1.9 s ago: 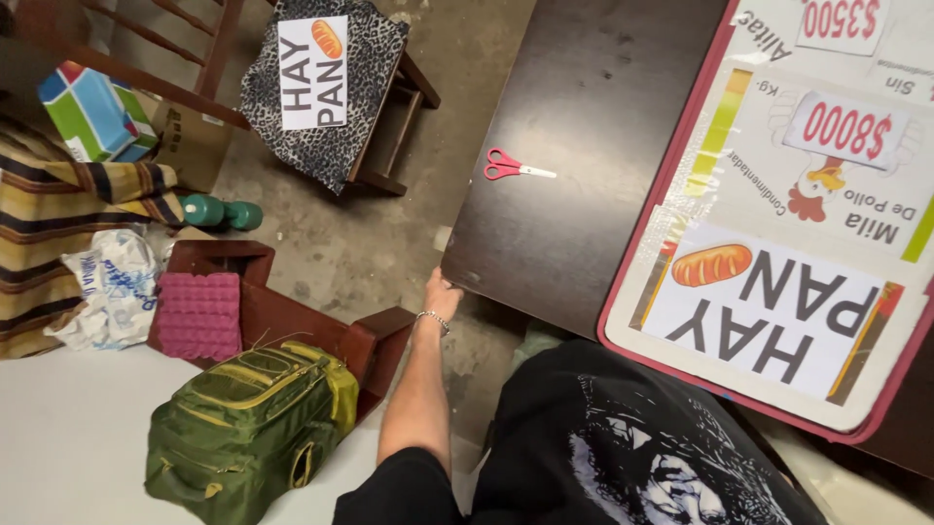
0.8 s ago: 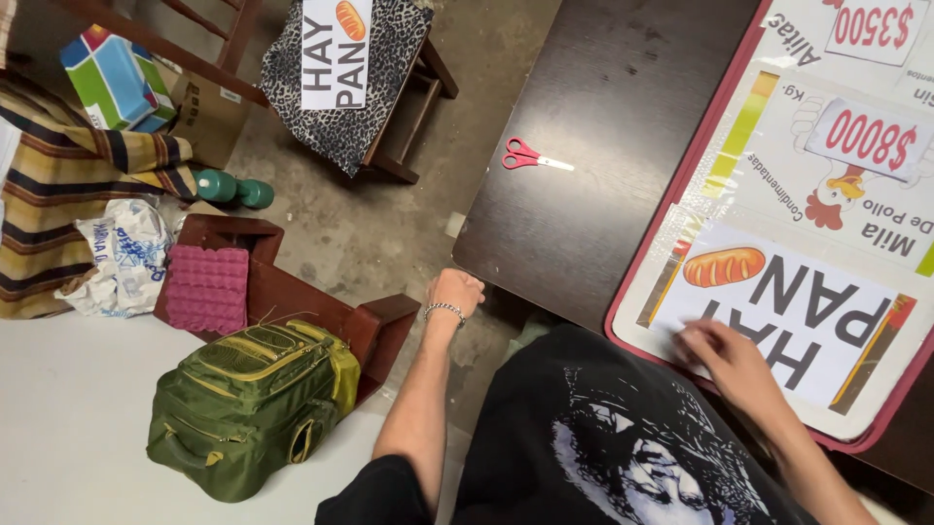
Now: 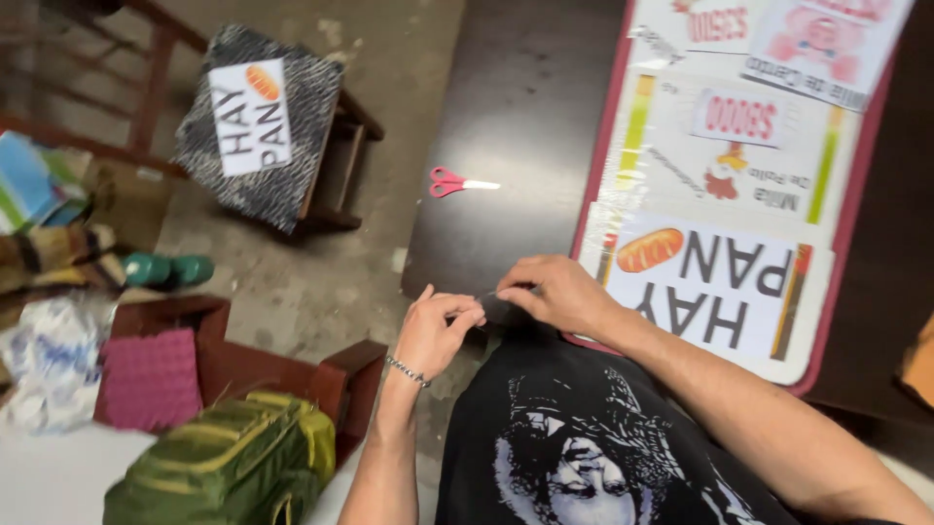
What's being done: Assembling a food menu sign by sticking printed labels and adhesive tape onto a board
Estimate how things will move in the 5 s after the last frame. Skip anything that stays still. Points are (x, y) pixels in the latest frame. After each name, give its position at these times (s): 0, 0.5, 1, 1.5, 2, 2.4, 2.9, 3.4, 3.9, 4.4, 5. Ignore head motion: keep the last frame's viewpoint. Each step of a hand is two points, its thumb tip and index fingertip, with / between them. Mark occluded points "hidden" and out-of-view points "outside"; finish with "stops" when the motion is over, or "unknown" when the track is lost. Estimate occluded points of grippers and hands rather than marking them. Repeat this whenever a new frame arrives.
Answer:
strip of clear adhesive tape: (489, 302) (507, 304) (706, 251) (876, 241) (778, 311) (734, 297) (719, 226) (704, 219) stops
left hand: (482, 314)/(485, 315) (498, 318)/(499, 288) (584, 293)/(589, 286) (638, 287)/(630, 292) (636, 308)/(634, 313) (606, 274)/(607, 275) (609, 210)/(604, 207) (603, 199)/(601, 178) (602, 197)/(595, 174) stops
right hand: (499, 295)/(500, 294) (528, 317)/(535, 315) (864, 236)/(867, 206) outside (917, 318)/(924, 313) (858, 321)/(862, 319) (826, 244)/(832, 240) (808, 234)/(828, 223) stops

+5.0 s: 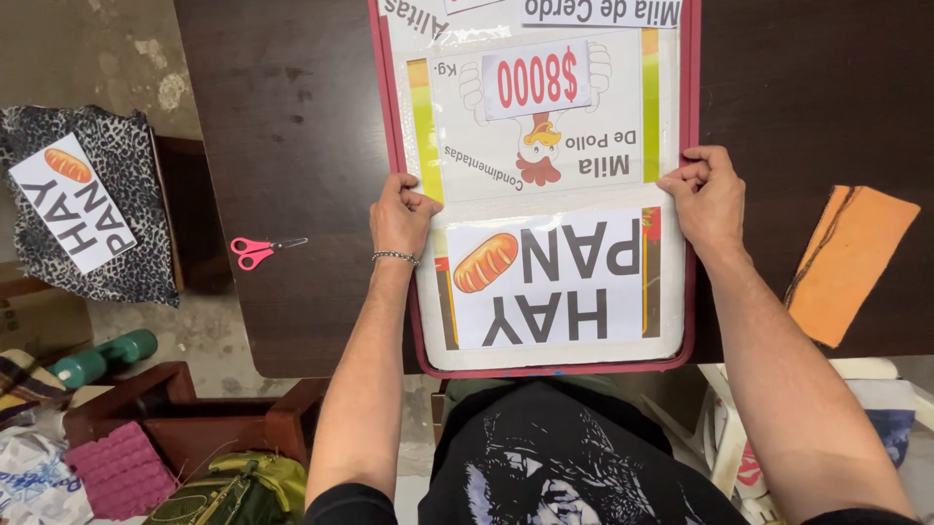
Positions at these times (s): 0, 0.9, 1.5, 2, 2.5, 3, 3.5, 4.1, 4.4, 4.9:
left hand: (438, 207)/(416, 185) (439, 205)/(406, 183) (430, 207)/(410, 203) (570, 263)/(531, 195) (528, 252)/(481, 184) (522, 264)/(485, 202) (599, 256)/(549, 190) (628, 229)/(563, 165) (648, 217)/(573, 157) (681, 209)/(603, 142)

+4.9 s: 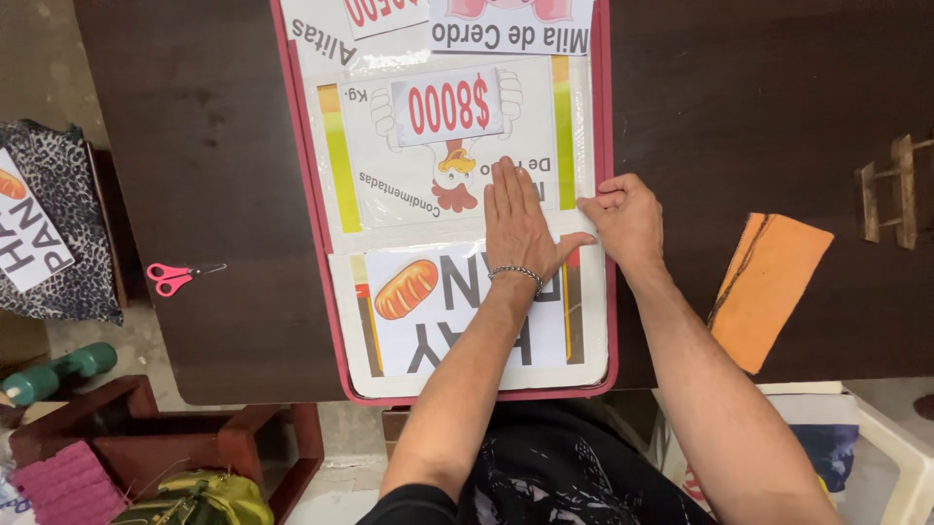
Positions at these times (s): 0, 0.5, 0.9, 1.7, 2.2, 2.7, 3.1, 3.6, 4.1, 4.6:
left hand: (598, 239)/(523, 170) (576, 263)/(521, 203) (572, 263)/(528, 207) (561, 262)/(534, 210) (558, 263)/(534, 210) (557, 266)/(537, 211) (528, 230)/(514, 185) (511, 215)/(508, 136) stops
right hand: (586, 204)/(600, 191) (579, 200)/(582, 197) (579, 202)/(581, 200) (573, 212)/(577, 213) (576, 211)/(580, 210) (579, 204)/(580, 203) (583, 205)/(583, 202) (584, 216)/(594, 196) stops

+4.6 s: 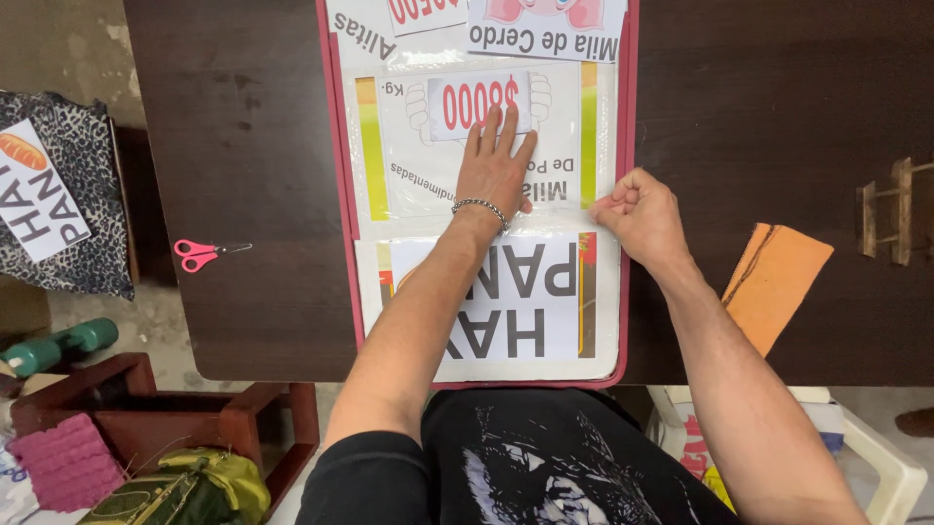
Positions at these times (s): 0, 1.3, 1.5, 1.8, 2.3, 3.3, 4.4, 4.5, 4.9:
left hand: (528, 208)/(532, 133) (529, 213)/(577, 130) (532, 215)/(584, 128) (537, 218)/(581, 124) (543, 220)/(582, 124) (559, 218)/(583, 123) (578, 212)/(585, 123) stops
right hand: (597, 219)/(610, 199) (599, 208)/(607, 191) (599, 209)/(609, 191) (599, 207)/(609, 188) (598, 206)/(609, 187) (598, 204)/(607, 182) (611, 194)/(608, 176) stops

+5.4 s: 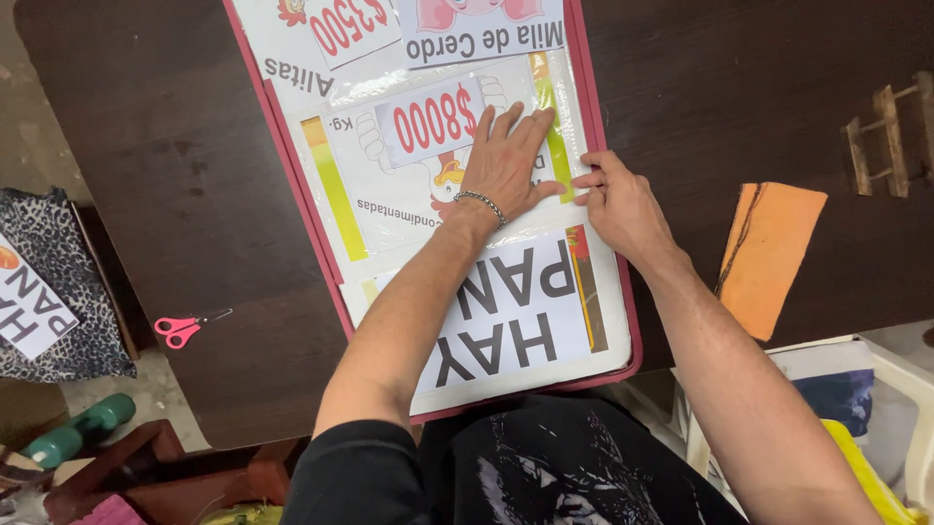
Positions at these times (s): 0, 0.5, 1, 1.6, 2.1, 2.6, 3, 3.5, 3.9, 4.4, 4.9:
left hand: (571, 195)/(550, 111) (578, 186)/(550, 113) (586, 186)/(550, 109) (577, 155)/(550, 100) (510, 272)/(486, 235) (348, 240)/(351, 197) (363, 230)/(359, 179) (371, 229)/(366, 182) (364, 228)/(365, 188) (355, 227)/(341, 179) (369, 250)/(358, 231)
right hand: (596, 195)/(579, 164) (602, 200)/(581, 166) (672, 211)/(661, 166) (670, 234)/(666, 196) (537, 248)/(529, 211) (390, 206)/(357, 186) (373, 204)/(345, 195) (375, 206)/(356, 211) (385, 213)/(363, 220) (381, 232)/(381, 224) (380, 226)/(386, 225)

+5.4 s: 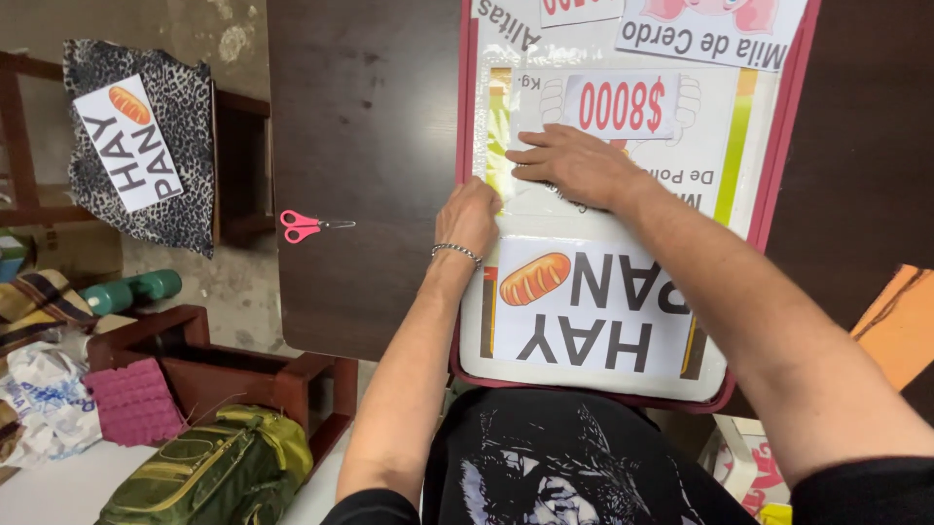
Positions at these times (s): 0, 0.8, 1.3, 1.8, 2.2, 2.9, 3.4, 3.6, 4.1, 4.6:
right hand: (539, 169)/(515, 173) (546, 172)/(513, 174) (547, 171)/(512, 174) (545, 172)/(511, 174) (549, 169)/(510, 173) (545, 171)/(509, 172) (546, 171)/(510, 173) (546, 168)/(512, 168) (529, 251)/(579, 194) (498, 251)/(565, 192)

